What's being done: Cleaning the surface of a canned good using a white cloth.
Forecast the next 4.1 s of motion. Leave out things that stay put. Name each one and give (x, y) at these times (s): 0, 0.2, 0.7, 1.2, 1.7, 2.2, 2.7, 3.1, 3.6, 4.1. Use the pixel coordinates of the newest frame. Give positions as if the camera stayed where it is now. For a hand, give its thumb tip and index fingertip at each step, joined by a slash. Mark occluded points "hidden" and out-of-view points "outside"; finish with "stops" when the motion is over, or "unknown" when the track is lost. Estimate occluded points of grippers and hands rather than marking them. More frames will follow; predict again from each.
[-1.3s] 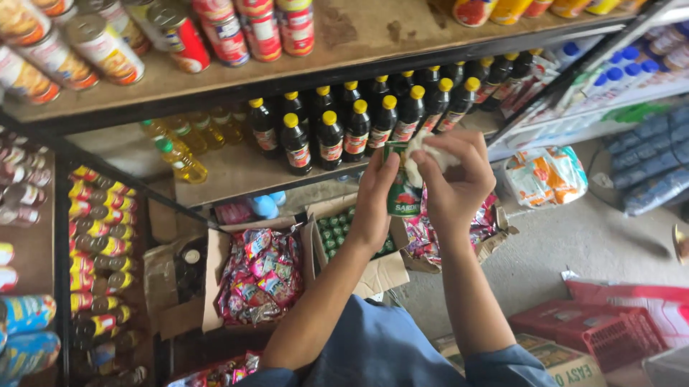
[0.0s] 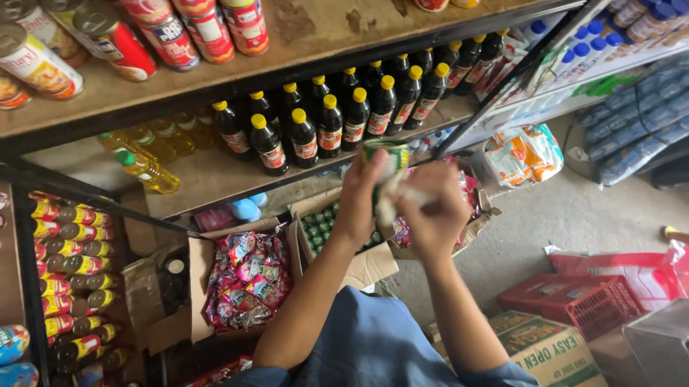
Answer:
green sardine can: (385, 175) (382, 171) (375, 182) (389, 175) (406, 182) (355, 183) (340, 108) outside outside outside
white cloth: (396, 197) (394, 176) (392, 163) (403, 184) (432, 181) (408, 123) (390, 77) (369, 51) (345, 21) (351, 39)
left hand: (382, 161)/(388, 146) (374, 154)/(362, 140) (377, 158)/(394, 149) (388, 153)/(402, 152) (430, 209)/(429, 156) (375, 195)/(372, 162) (362, 125)/(328, 86) outside outside outside
right hand: (391, 189)/(407, 187) (387, 170)/(405, 166) (383, 158)/(400, 150) (398, 178)/(415, 176) (426, 176)/(439, 169) (357, 196)/(354, 196) (391, 69)/(391, 65) (342, 32)/(350, 26) (350, 12)/(356, 24) (353, 37)/(356, 36)

